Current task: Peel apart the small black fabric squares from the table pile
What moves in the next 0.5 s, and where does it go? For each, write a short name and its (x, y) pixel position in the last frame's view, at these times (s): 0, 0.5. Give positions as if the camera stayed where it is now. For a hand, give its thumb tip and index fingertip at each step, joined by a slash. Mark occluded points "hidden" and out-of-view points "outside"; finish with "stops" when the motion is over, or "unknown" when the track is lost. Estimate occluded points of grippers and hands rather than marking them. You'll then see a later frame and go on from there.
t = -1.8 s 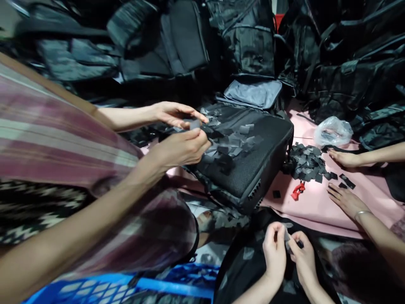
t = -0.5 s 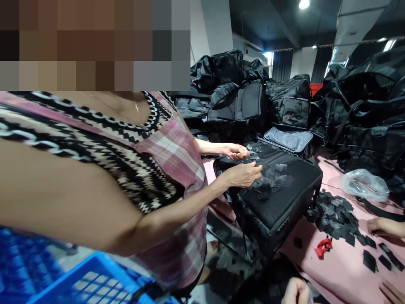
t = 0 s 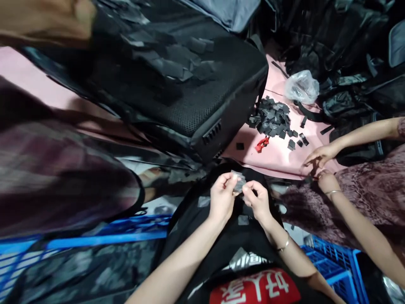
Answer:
small black fabric square: (239, 182) (244, 189)

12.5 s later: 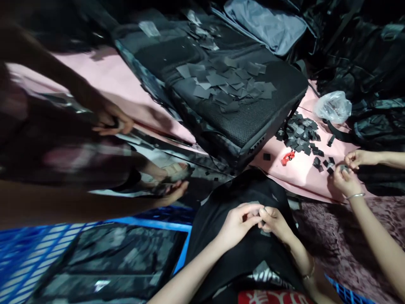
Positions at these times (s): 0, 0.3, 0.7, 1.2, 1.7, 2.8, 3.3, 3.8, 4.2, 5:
small black fabric square: (261, 213) (262, 202) (274, 203) (271, 205) (269, 211) (269, 223) (266, 217) (283, 206) (278, 209) (270, 206)
translucent gray backing square: hidden hidden hidden hidden hidden hidden hidden (262, 221) (266, 213) (261, 215)
left hand: (260, 217)/(263, 209) (260, 204)/(260, 200) (263, 203)/(263, 207) (198, 204)/(186, 210) (269, 211)/(266, 211) (271, 228)/(264, 228) (269, 220)/(257, 229) (266, 216)/(260, 227) (269, 210)/(265, 211) (264, 203)/(263, 205)
right hand: (308, 189)/(303, 192) (268, 208)/(261, 198) (272, 210)/(269, 196) (265, 210)/(265, 195) (263, 217)/(264, 198) (267, 230)/(271, 224) (265, 229)/(264, 216) (283, 207)/(276, 211) (284, 205)/(271, 208) (274, 208)/(265, 209)

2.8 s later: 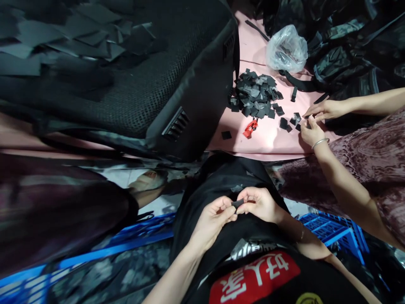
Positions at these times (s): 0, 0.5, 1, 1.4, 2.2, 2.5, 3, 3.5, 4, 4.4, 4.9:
small black fabric square: (237, 204) (233, 199) (249, 182) (243, 188) (235, 187) (240, 191) (239, 191) (240, 201) (237, 201) (234, 201) (235, 195)
translucent gray backing square: hidden hidden (228, 205) (230, 197) (227, 199) (231, 205) (234, 212) (233, 217) (231, 216) stops
left hand: (238, 209)/(234, 211) (236, 201)/(227, 214) (230, 200)/(228, 212) (231, 193)/(231, 193) (227, 187)/(230, 188) (235, 193)/(234, 191) (241, 198)/(236, 204) (238, 203)/(235, 212) (235, 202)/(231, 210) (232, 201)/(234, 208) (226, 194)/(230, 204)
right hand: (235, 213)/(240, 204) (233, 212)/(231, 199) (248, 184)/(244, 189) (247, 182)/(237, 189) (237, 188)/(233, 191) (239, 189)/(239, 192) (236, 192)/(249, 202) (235, 193)/(245, 205) (235, 200)/(248, 208) (234, 198)/(247, 209) (238, 187)/(241, 201)

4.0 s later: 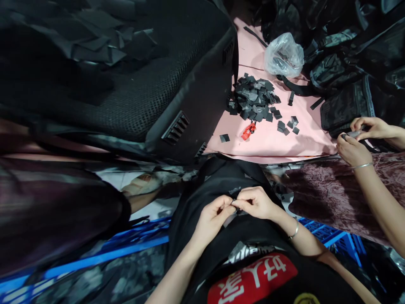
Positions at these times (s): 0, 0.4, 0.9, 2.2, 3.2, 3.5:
small black fabric square: (235, 204) (232, 204) (234, 198) (235, 185) hidden hidden
translucent gray backing square: (229, 220) (232, 218) (229, 217) (225, 202) (246, 222) (220, 194)
left hand: (234, 205)/(230, 214) (230, 204)/(232, 212) (224, 198)/(228, 208) (230, 190)/(227, 179) (242, 207)/(245, 210) (216, 186)/(222, 187)
right hand: (233, 204)/(246, 212) (232, 201)/(246, 213) (237, 191)/(239, 204) (241, 182)/(238, 185) (263, 147)/(264, 157) (248, 167)/(243, 166)

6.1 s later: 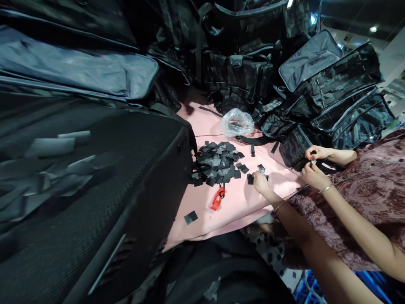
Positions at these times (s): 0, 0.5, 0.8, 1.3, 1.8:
small black fabric square: (251, 179) (250, 179) (240, 206) (215, 274) (223, 268)

